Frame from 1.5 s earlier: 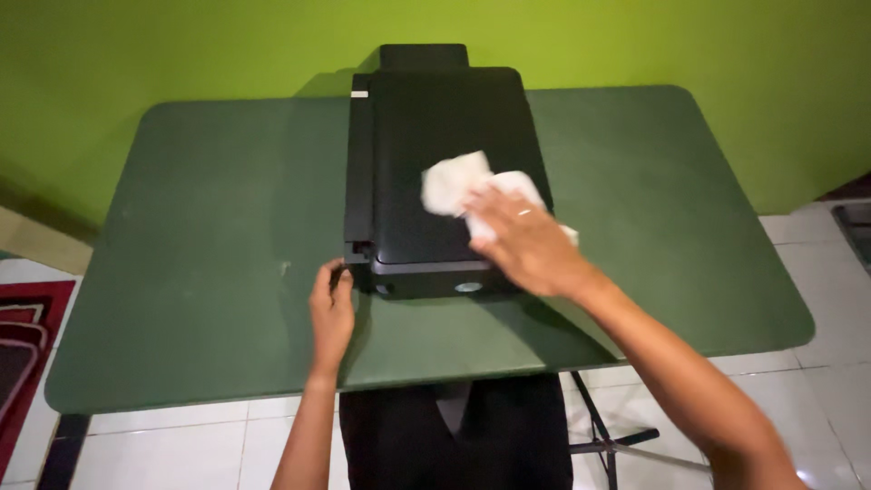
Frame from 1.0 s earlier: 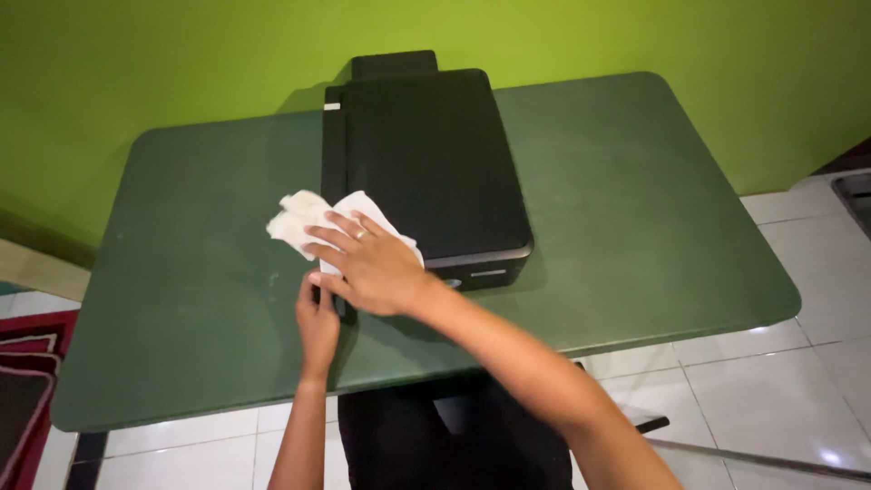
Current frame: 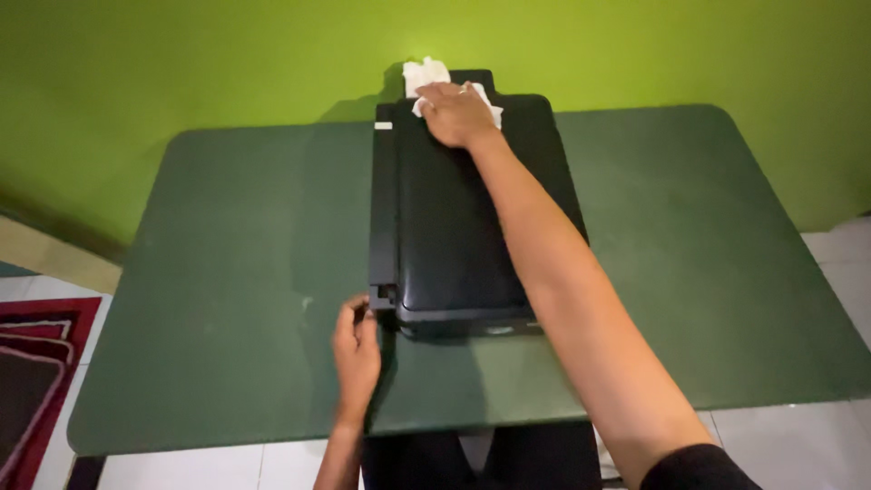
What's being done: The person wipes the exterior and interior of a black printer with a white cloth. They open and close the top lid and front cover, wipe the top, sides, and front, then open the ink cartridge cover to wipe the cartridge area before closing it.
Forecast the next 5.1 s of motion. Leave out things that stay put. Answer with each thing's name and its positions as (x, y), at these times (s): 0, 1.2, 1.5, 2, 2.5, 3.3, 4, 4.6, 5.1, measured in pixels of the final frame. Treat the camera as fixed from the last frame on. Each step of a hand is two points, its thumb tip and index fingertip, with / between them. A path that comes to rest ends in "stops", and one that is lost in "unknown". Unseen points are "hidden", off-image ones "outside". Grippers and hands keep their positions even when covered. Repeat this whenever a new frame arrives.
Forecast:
black printer: (470, 211) (470, 211) (470, 211) (470, 211) (475, 213) (480, 211) (492, 213) (494, 234) (468, 220)
white cloth: (438, 84) (383, 259) (475, 276) (588, 265) (664, 288) (673, 314) stops
left hand: (370, 310)/(372, 299) (371, 313)/(371, 302) (348, 275)/(353, 263) (369, 125)/(368, 119) (378, 115)/(387, 107) (377, 115)/(387, 108) (360, 142)/(363, 133) (357, 215)/(350, 204) (362, 260)/(339, 253)
right hand: (426, 104)/(422, 92) (419, 291)/(383, 287) (505, 317)/(484, 298) (597, 313)/(599, 301) (666, 315)/(689, 291) (546, 307)/(609, 288) (597, 271)/(637, 245) (578, 310)/(624, 275) (601, 247)/(614, 209)

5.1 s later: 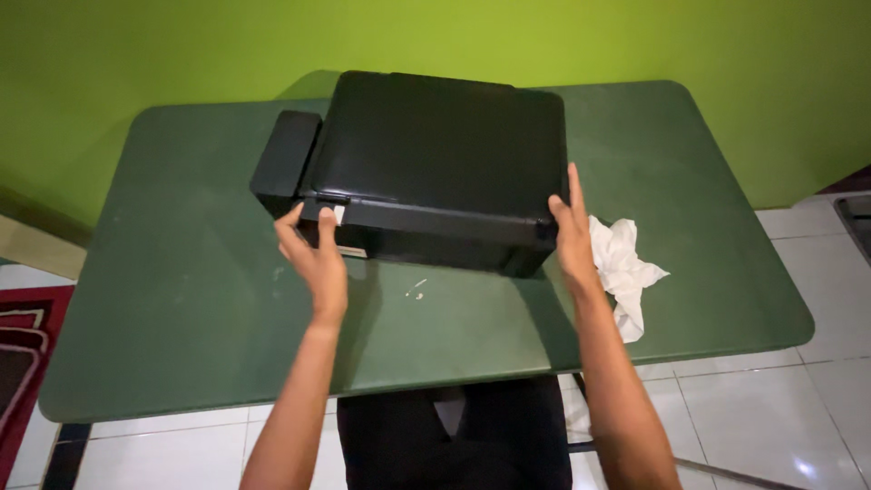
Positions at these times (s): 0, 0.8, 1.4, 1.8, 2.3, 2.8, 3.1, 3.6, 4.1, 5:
white cloth: (623, 272) (623, 272) (596, 255) (547, 267) (526, 179) (346, 211) (453, 192) (440, 193) (338, 206) (315, 184)
left hand: (327, 216)/(305, 210) (349, 222)/(322, 217) (329, 255)/(310, 233) (328, 253)/(310, 230) (331, 254)/(311, 229) (330, 256)/(312, 233) (330, 255)/(312, 232) (332, 255)/(313, 231) (333, 261)/(308, 236) (338, 266)/(313, 236)
right hand: (555, 202)/(570, 167) (560, 166)/(561, 135) (625, 245)/(611, 233) (536, 269)/(557, 237) (545, 189)/(549, 168) (328, 246)/(320, 197) (460, 220)/(452, 184) (427, 221)/(425, 187) (324, 241)/(313, 211) (272, 204)/(278, 169)

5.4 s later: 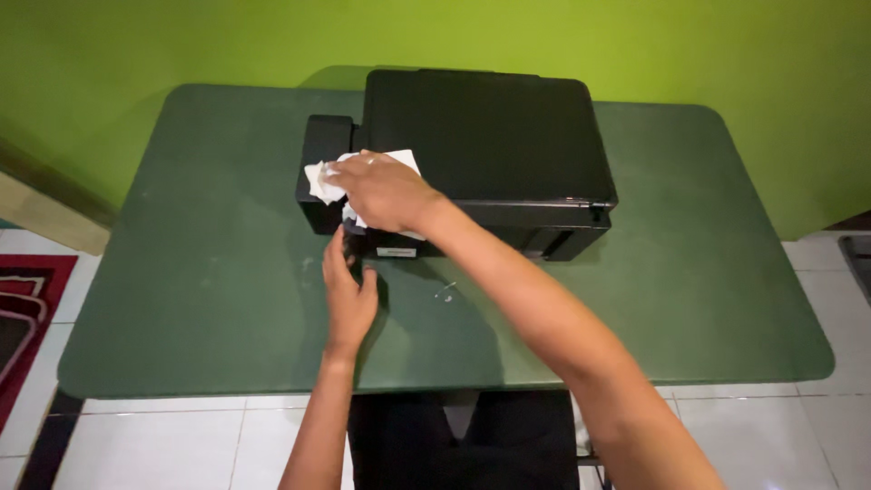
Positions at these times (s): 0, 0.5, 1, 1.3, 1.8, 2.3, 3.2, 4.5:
white cloth: (354, 182) (515, 171) (420, 211) (370, 231) (436, 255) (460, 253) (525, 256) (622, 265)
left hand: (369, 267)/(341, 226) (369, 265)/(341, 224) (369, 270)/(344, 228) (355, 265)/(341, 231) (349, 272)/(332, 229) (351, 267)/(339, 230) (355, 268)/(344, 229) (433, 233)/(426, 215)
right hand: (353, 198)/(327, 174) (522, 183)/(510, 152) (422, 241)/(401, 204) (396, 262)/(365, 237) (473, 275)/(441, 257) (470, 272)/(459, 257) (509, 260)/(519, 240) (608, 260)/(622, 247)

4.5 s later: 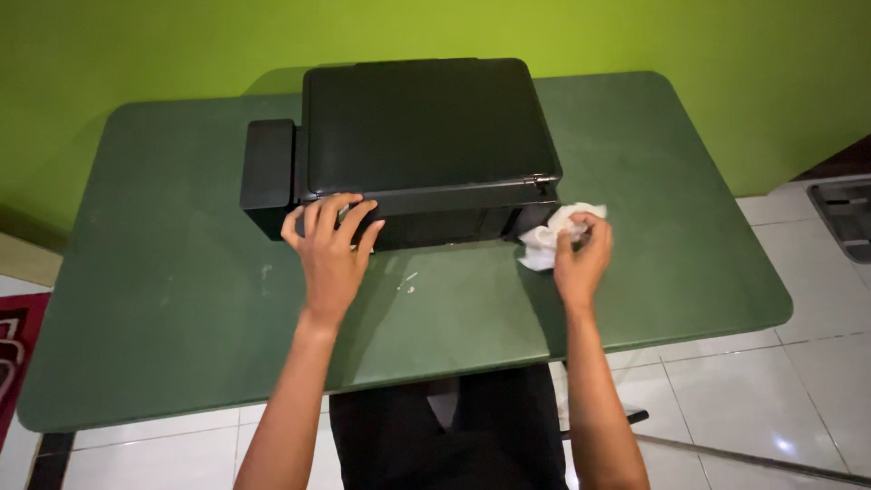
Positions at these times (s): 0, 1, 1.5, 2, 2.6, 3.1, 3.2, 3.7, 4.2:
white cloth: (558, 234) (568, 236) (536, 264) stops
glossy printer feed flap: (449, 199) (448, 179) (439, 166) stops
black printer paper support tray: (449, 225) (449, 225) (449, 225) (443, 212) (447, 203) (452, 190) (452, 188) (442, 188) (449, 180)
left hand: (380, 223)/(370, 207) (369, 177)/(358, 171) (379, 198)/(362, 179) (378, 218)/(374, 210) (373, 200)/(367, 189) (376, 177)/(369, 169) (376, 179)/(371, 169) (376, 170)/(370, 161) (414, 166)/(406, 154)
right hand: (564, 233)/(576, 219) (599, 220)/(574, 207) (530, 212)/(528, 196) (525, 207)/(525, 197) (526, 190)/(532, 180) (534, 174)/(538, 154) (515, 182)/(523, 154) (480, 166)/(486, 157) (485, 167)/(498, 147)

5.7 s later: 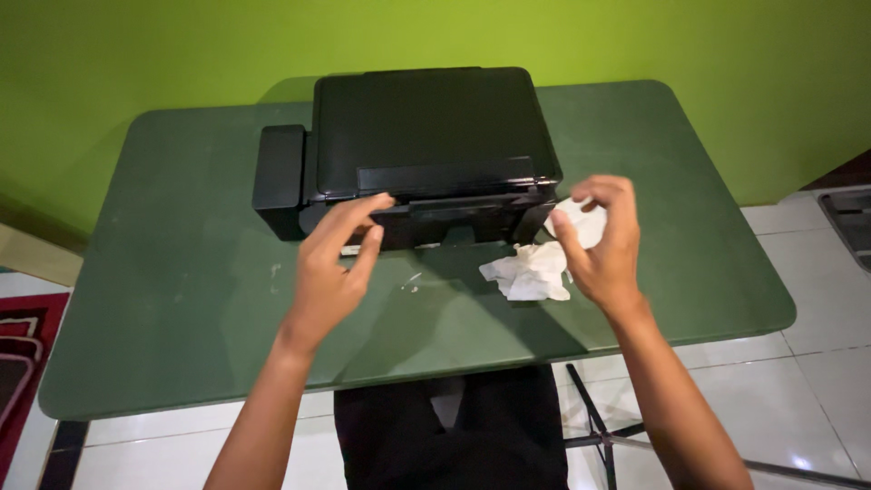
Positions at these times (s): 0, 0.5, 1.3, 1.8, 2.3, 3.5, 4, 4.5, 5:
white cloth: (531, 271) (520, 273) (558, 241) (506, 221) (412, 234) (421, 229) (471, 229) (482, 228) (470, 221)
left hand: (376, 229)/(382, 201) (347, 242)/(343, 219) (359, 247)/(350, 211) (361, 247)/(349, 211) (364, 251)/(352, 212) (373, 224)/(364, 213) stops
right hand: (554, 214)/(581, 193) (526, 272)/(547, 250) (558, 254)/(560, 228) (502, 229)/(521, 213) (414, 247)/(416, 221) (415, 243)/(419, 222) (463, 238)/(469, 213) (471, 240)/(474, 214) (459, 232)/(474, 214)

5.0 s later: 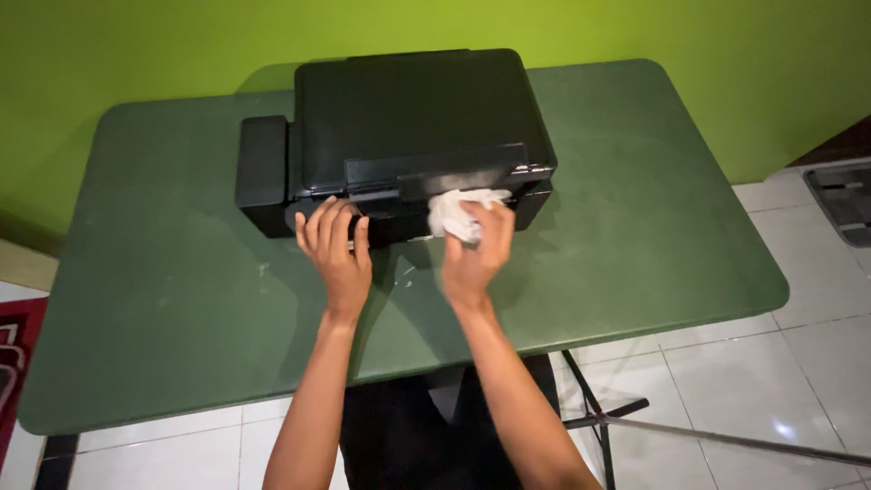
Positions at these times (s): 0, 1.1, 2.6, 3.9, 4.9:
white cloth: (461, 212) (411, 231) (393, 233) (433, 234) (434, 230)
left hand: (365, 220)/(356, 210) (363, 225)/(352, 207) (335, 230)/(321, 204) (332, 232)/(320, 205) (322, 233)/(316, 204)
right hand: (451, 224)/(465, 205) (405, 245)/(404, 237) (404, 253)/(386, 232) (445, 252)/(431, 233) (437, 260)/(426, 235)

